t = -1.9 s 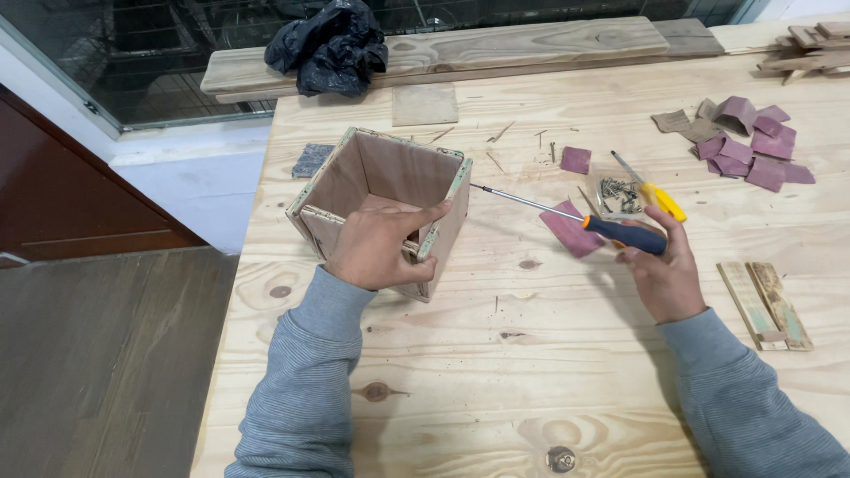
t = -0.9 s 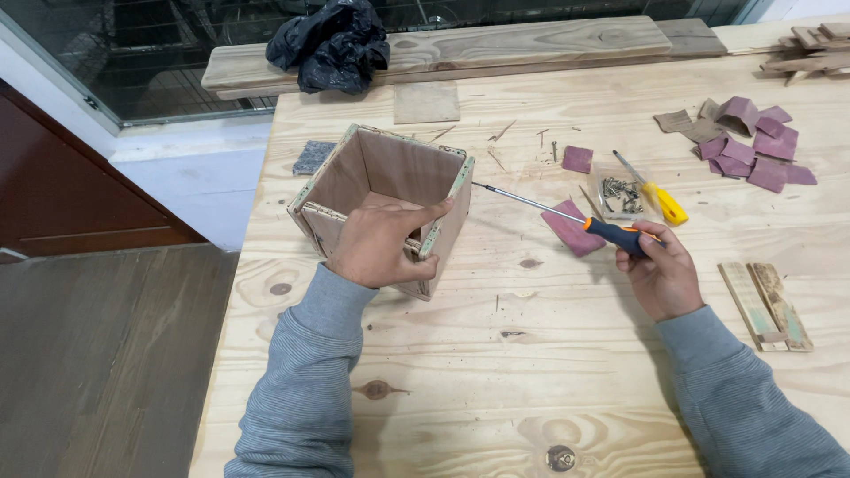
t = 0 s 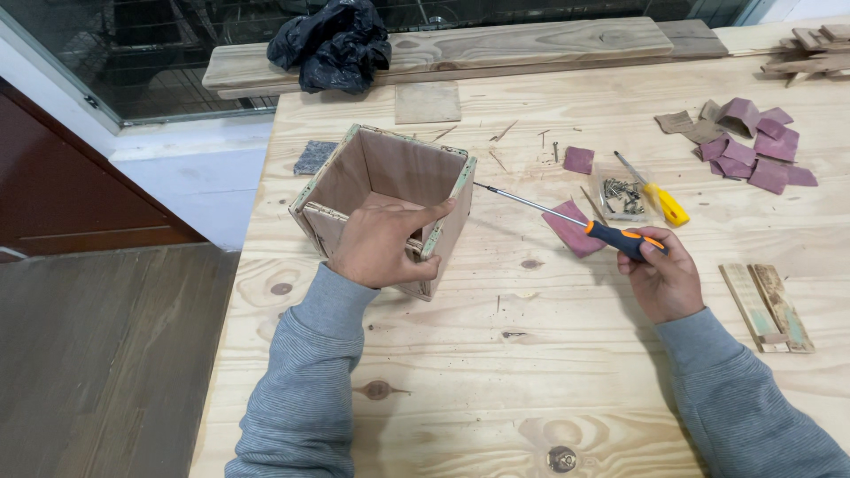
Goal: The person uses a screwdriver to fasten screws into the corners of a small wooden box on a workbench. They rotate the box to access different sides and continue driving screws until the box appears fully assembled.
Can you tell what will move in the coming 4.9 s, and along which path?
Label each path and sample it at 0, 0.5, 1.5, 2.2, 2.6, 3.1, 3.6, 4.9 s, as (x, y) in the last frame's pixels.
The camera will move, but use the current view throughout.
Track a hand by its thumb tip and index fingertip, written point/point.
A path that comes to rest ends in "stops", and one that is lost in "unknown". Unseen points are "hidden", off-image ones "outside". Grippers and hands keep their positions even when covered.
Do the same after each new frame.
blue and orange screwdriver: (587, 227) (584, 228) (567, 231) (550, 234) (540, 236) (539, 238) (561, 241) (550, 243)
small dark screw: (481, 185) (481, 185) (482, 186) (476, 185) (566, 186) hidden hidden hidden
left hand: (434, 258)/(451, 204) (431, 259)/(450, 206) (435, 260)/(449, 206) (436, 263)/(448, 206) (437, 264)/(451, 206) (438, 264)/(450, 208) (437, 262)/(449, 208) (449, 252)/(426, 247)
right hand: (644, 247)/(642, 233) (641, 239)/(633, 235) (612, 252)/(619, 240) (500, 163)/(479, 195) (567, 174)/(573, 183) (555, 258)/(573, 244) (598, 248)/(608, 237) (571, 266)/(583, 249)

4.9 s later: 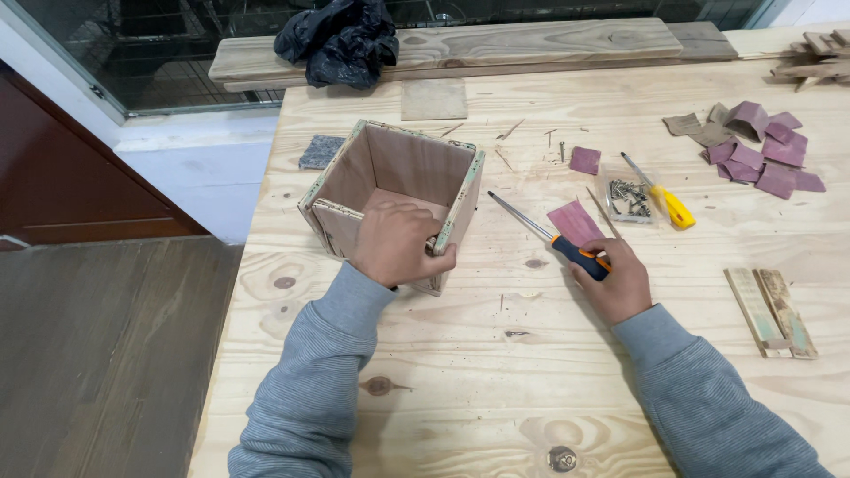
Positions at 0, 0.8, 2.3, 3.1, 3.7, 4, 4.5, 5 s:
small wooden box: (393, 200) (424, 209) (388, 194) stops
blue and orange screwdriver: (552, 242) (638, 202) (584, 193) (580, 187) (580, 187) (575, 195) (576, 191) (586, 188)
left hand: (452, 247)/(429, 242) (354, 182)/(337, 212) (324, 189)/(339, 208) (322, 190)/(340, 200) (325, 189)/(339, 209) (324, 188)/(340, 202) (324, 187)/(337, 213) (324, 189)/(342, 206)
right hand: (573, 265)/(585, 248) (715, 196)/(730, 196) (666, 173)/(678, 172) (645, 173)/(645, 165) (649, 172)/(646, 163) (644, 168)/(622, 193) (664, 160)/(635, 184) (663, 193)/(676, 164)

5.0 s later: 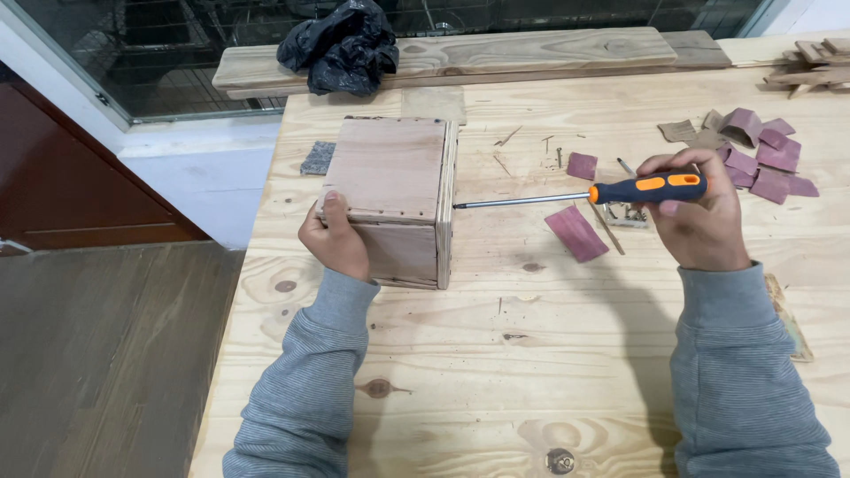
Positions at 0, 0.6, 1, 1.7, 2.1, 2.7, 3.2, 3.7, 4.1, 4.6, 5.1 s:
blue and orange screwdriver: (587, 194) (584, 195) (588, 194) (582, 203) (584, 198) (585, 197) (580, 196) (585, 195) (592, 194) (666, 177) (719, 213)
small dark screw: (456, 206) (457, 206) (456, 207) (457, 208) (458, 207) (459, 208) (457, 206) (457, 204) (459, 206) (533, 181) hidden
left hand: (330, 195)/(347, 212) (330, 194)/(347, 207) (330, 196)/(346, 207) (330, 196)/(346, 207) (330, 196)/(348, 210) (330, 195)/(347, 212) (327, 197)/(346, 213) (326, 196)/(336, 228) (325, 195)/(339, 224) (327, 194)/(343, 219) (324, 195)/(336, 225)
right hand: (663, 198)/(675, 170) (669, 172)/(654, 173) (669, 196)/(672, 159) (662, 185)/(645, 164) (685, 167)/(652, 162) (676, 178)/(653, 161) (647, 179)/(641, 177) (656, 183)/(656, 177) (663, 182)/(663, 176) (746, 172)/(751, 165) (781, 222)/(797, 222)

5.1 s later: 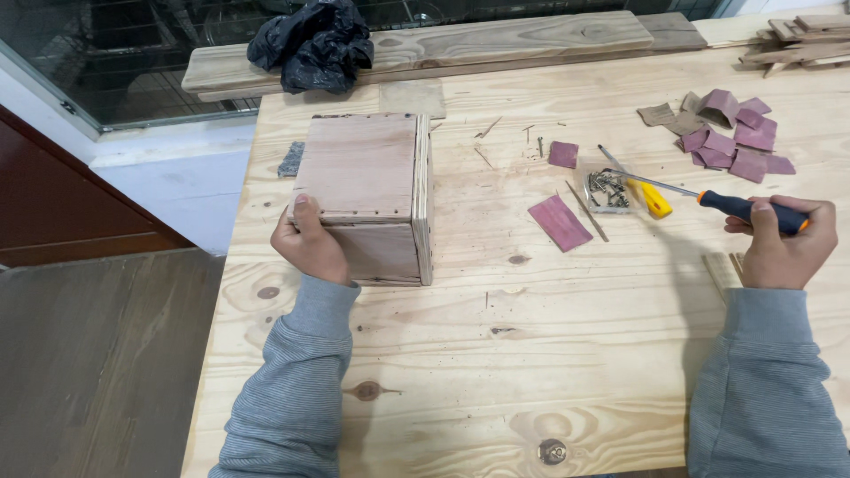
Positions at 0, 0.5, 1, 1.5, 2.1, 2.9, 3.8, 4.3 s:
blue and orange screwdriver: (699, 197) (702, 201) (703, 202) (592, 160) (556, 160) stops
left hand: (299, 199)/(313, 229) (299, 196)/(320, 218) (301, 198)/(321, 217) (301, 197)/(318, 219) (302, 201)/(302, 171) stops
right hand: (759, 203)/(774, 202) (766, 204)/(781, 206) (770, 206)/(783, 208) (667, 149)/(677, 146) (627, 150)/(633, 149) (631, 156)/(639, 151) (631, 158)/(642, 153) (639, 142)/(636, 150)

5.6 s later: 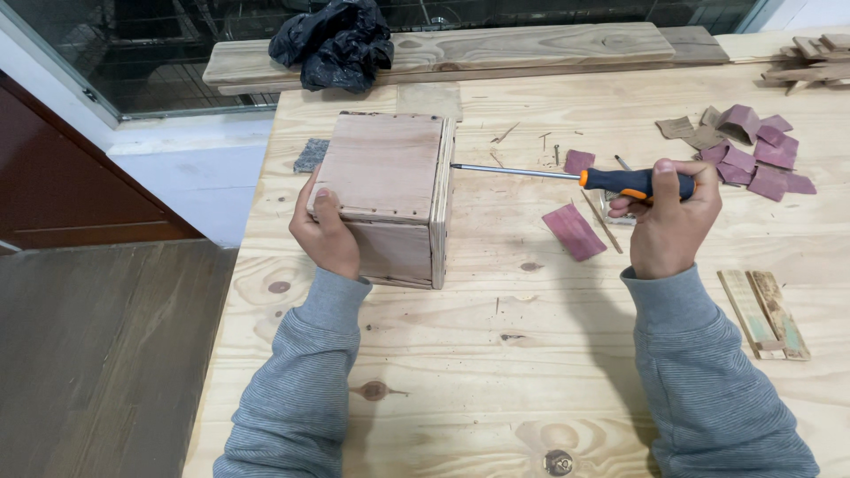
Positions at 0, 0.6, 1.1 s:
right hand: (665, 160)/(665, 175) (662, 155)/(664, 189) (649, 155)/(640, 180)

